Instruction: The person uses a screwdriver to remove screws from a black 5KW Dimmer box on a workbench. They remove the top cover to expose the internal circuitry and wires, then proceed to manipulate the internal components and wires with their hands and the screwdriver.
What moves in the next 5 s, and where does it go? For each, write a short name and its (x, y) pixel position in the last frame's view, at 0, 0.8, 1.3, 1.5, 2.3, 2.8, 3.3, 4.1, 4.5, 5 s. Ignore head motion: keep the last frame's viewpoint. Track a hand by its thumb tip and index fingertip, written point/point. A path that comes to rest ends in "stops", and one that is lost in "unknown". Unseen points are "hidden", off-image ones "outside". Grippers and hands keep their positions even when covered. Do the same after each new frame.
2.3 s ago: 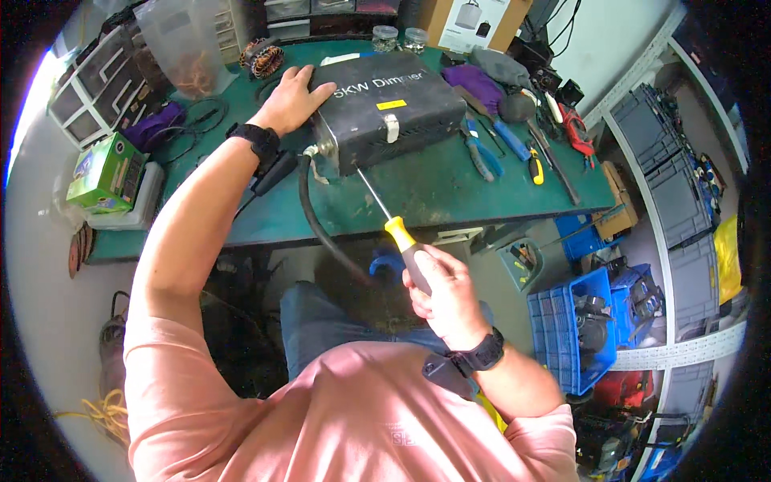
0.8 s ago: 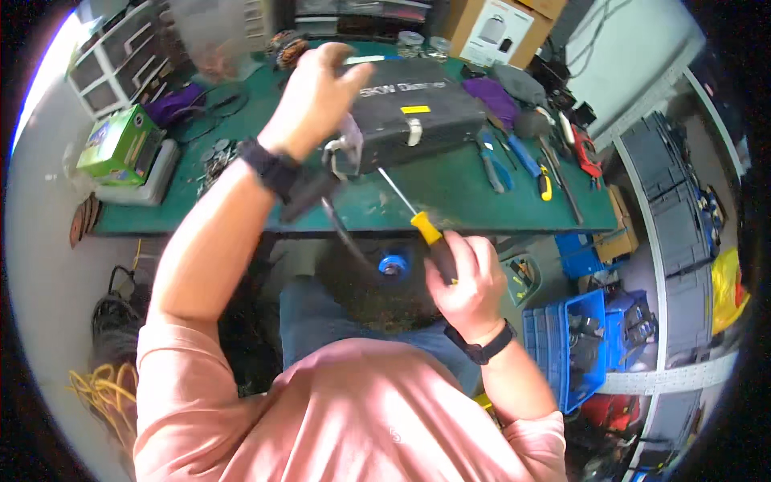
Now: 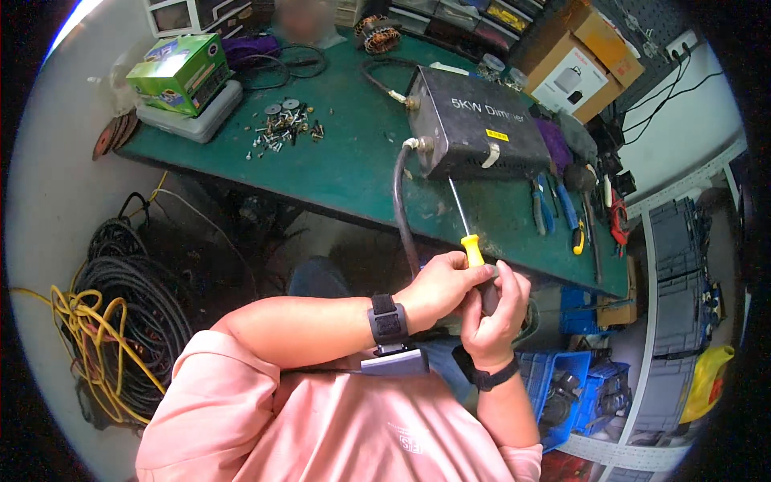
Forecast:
left hand: (490, 265)/(483, 275) (491, 275)/(488, 286) (494, 279)/(492, 288) (491, 278)/(493, 287) (483, 288)/(492, 286) (480, 285)/(487, 286) (488, 284)/(493, 287) (490, 283)/(494, 293) (482, 293)/(489, 297) (481, 289)/(488, 295)
right hand: (477, 291)/(505, 261) (459, 307)/(489, 289) (466, 308)/(485, 299) (462, 305)/(486, 292) (483, 307)/(465, 309) (486, 308)/(476, 306) (474, 311)/(474, 306) (468, 310)/(481, 300) (486, 308)/(469, 307) (478, 314)/(470, 307)

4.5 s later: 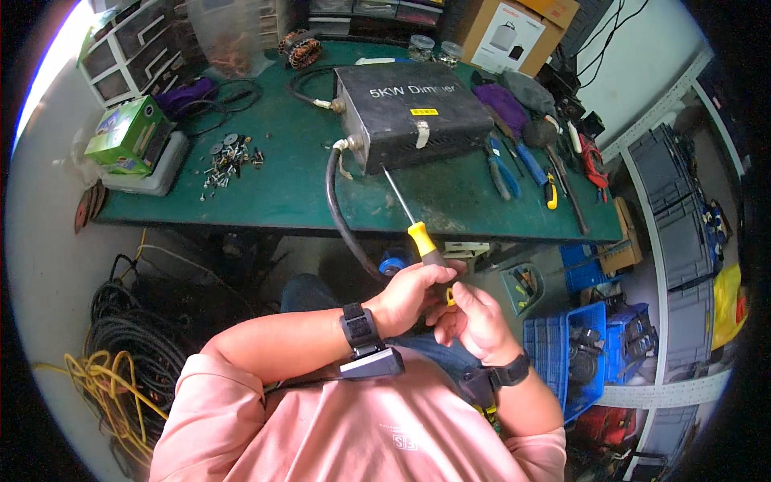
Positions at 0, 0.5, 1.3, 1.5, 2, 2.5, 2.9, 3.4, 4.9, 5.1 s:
left hand: (448, 274)/(460, 276) (447, 270)/(459, 274) (451, 262)/(459, 270) (445, 261)/(457, 266) (450, 265)/(458, 270) (447, 258)/(456, 267) (446, 258)/(464, 268) (443, 261)/(460, 263) (393, 170)/(391, 157) (394, 169)/(392, 157)
right hand: (455, 288)/(441, 291) (448, 297)/(442, 290) (441, 294)/(460, 269) (446, 288)/(452, 272) (436, 289)/(457, 267) (438, 288)/(463, 265) (451, 285)/(445, 284) (464, 278)/(443, 286) (452, 264)/(470, 237) (445, 269)/(472, 240)

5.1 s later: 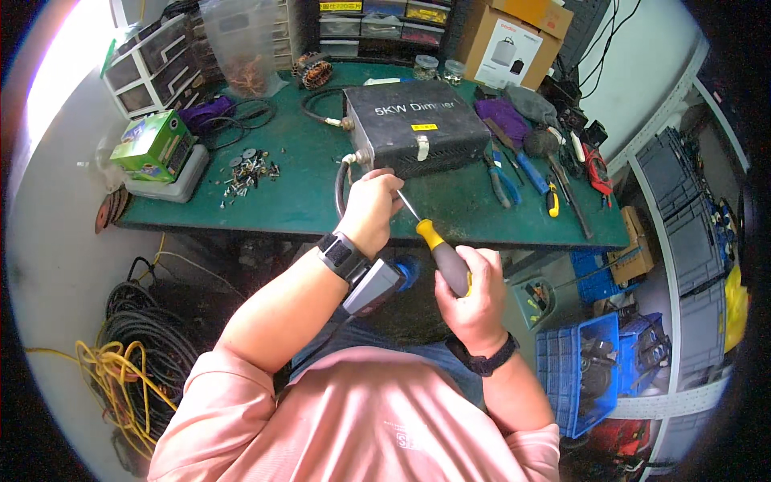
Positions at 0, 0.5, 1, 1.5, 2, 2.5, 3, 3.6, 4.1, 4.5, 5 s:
yellow and black handled screwdriver: (429, 233) (427, 237) (430, 233) (421, 238) (440, 246) (486, 251) (500, 256) (474, 248) (448, 248) (431, 232) (433, 231)
left hand: (396, 180)/(396, 170) (398, 182)/(395, 170) (399, 180)/(394, 169) (392, 179)/(390, 169) (384, 177)/(388, 175) (377, 171)/(388, 174) (352, 151)/(365, 167) (242, 166)/(235, 167) (333, 145)/(323, 90) (364, 148)/(365, 83) (362, 141)/(363, 84)
right hand: (443, 270)/(467, 242) (437, 275)/(459, 246) (439, 271)/(464, 243) (438, 289)/(430, 266) (458, 291)/(468, 264) (497, 297)/(515, 273) (515, 295)/(527, 276) (511, 277)/(487, 285) (481, 281)/(464, 273) (461, 267)/(446, 259) (460, 264)/(447, 258)

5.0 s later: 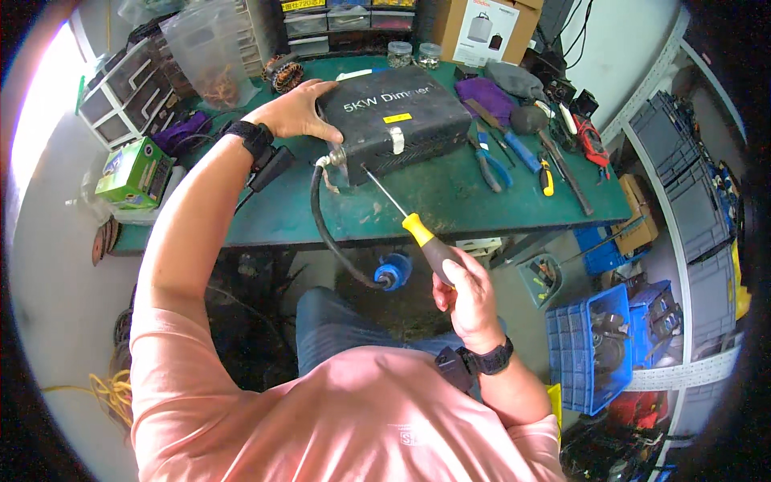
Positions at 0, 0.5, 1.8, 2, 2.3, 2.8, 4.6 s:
left hand: (335, 141)/(331, 81) (336, 127)/(328, 78) (355, 102)/(328, 80) (353, 103)/(326, 81) stops
right hand: (448, 260)/(435, 254) (446, 261)/(435, 251) (419, 261)/(426, 243) (427, 257)/(435, 227) (458, 239)/(437, 246) (445, 245)/(454, 224) (448, 243)/(444, 236)

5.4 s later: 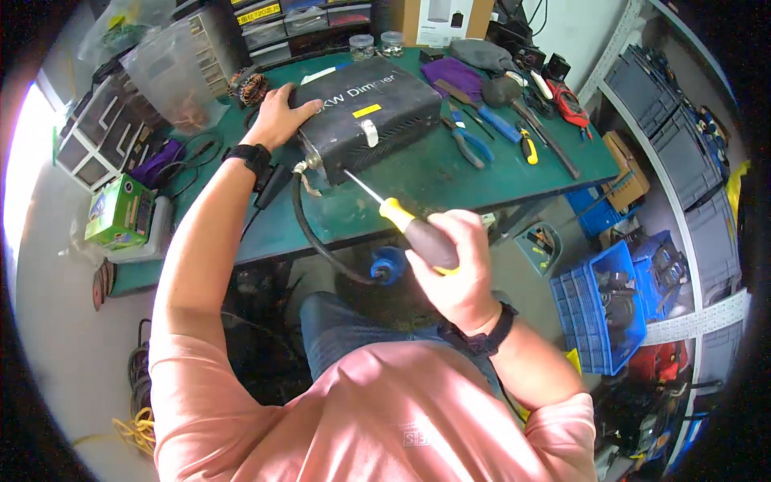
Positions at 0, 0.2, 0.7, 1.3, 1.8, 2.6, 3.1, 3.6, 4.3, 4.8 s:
yellow and black handled screwdriver: (396, 214) (402, 214) (405, 209) (404, 211) (405, 206) (400, 215) (407, 228) (472, 223) (489, 227) (481, 230)
left hand: (319, 103)/(287, 85) (318, 103)/(286, 85) (320, 103)/(287, 84) (320, 102)/(288, 84) (274, 83)/(268, 88) (355, 165)/(345, 160) (357, 183)/(346, 169) (328, 165)/(338, 169) (238, 164)/(246, 170) (203, 202)/(197, 198)
right hand: (416, 253)/(429, 218) (426, 241)/(441, 219) (438, 231)/(448, 206) (432, 241)/(448, 215) (430, 237)/(449, 207) (431, 240)/(449, 207) (432, 268)/(443, 238) (498, 257)/(510, 237) (520, 249)/(518, 236) (520, 244)/(513, 234)

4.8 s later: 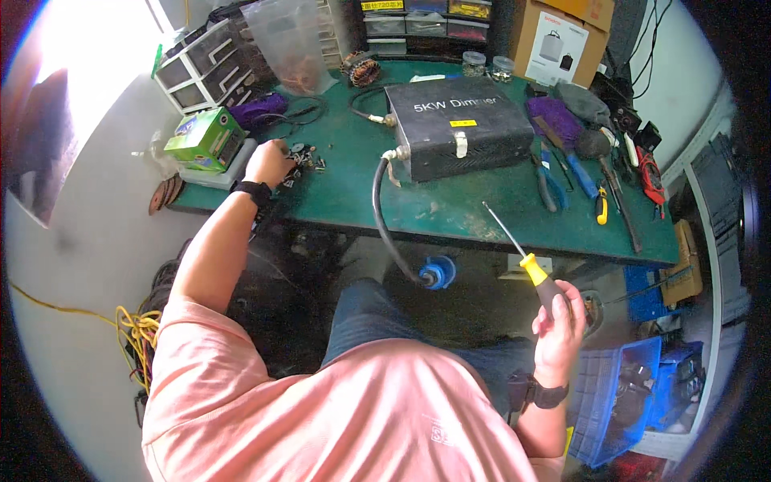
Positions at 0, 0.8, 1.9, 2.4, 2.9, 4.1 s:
yellow and black handled screwdriver: (532, 269) (572, 125) (528, 92) (495, 78) outside (629, 190)
black 5KW Dimmer cover: (457, 113) (457, 115) (461, 118) (467, 121) (455, 37) (459, 136)
left hand: (290, 157)/(286, 152) (419, 138)/(403, 160) (402, 106)/(398, 129) (408, 104)/(402, 122) (379, 12)/(389, 19) (362, 91)/(376, 88)
right hand: (562, 294)/(560, 283) (569, 156)/(561, 155) (531, 117)/(536, 118) (503, 99)/(508, 102) (514, 20)/(510, 24) (597, 212)/(588, 197)

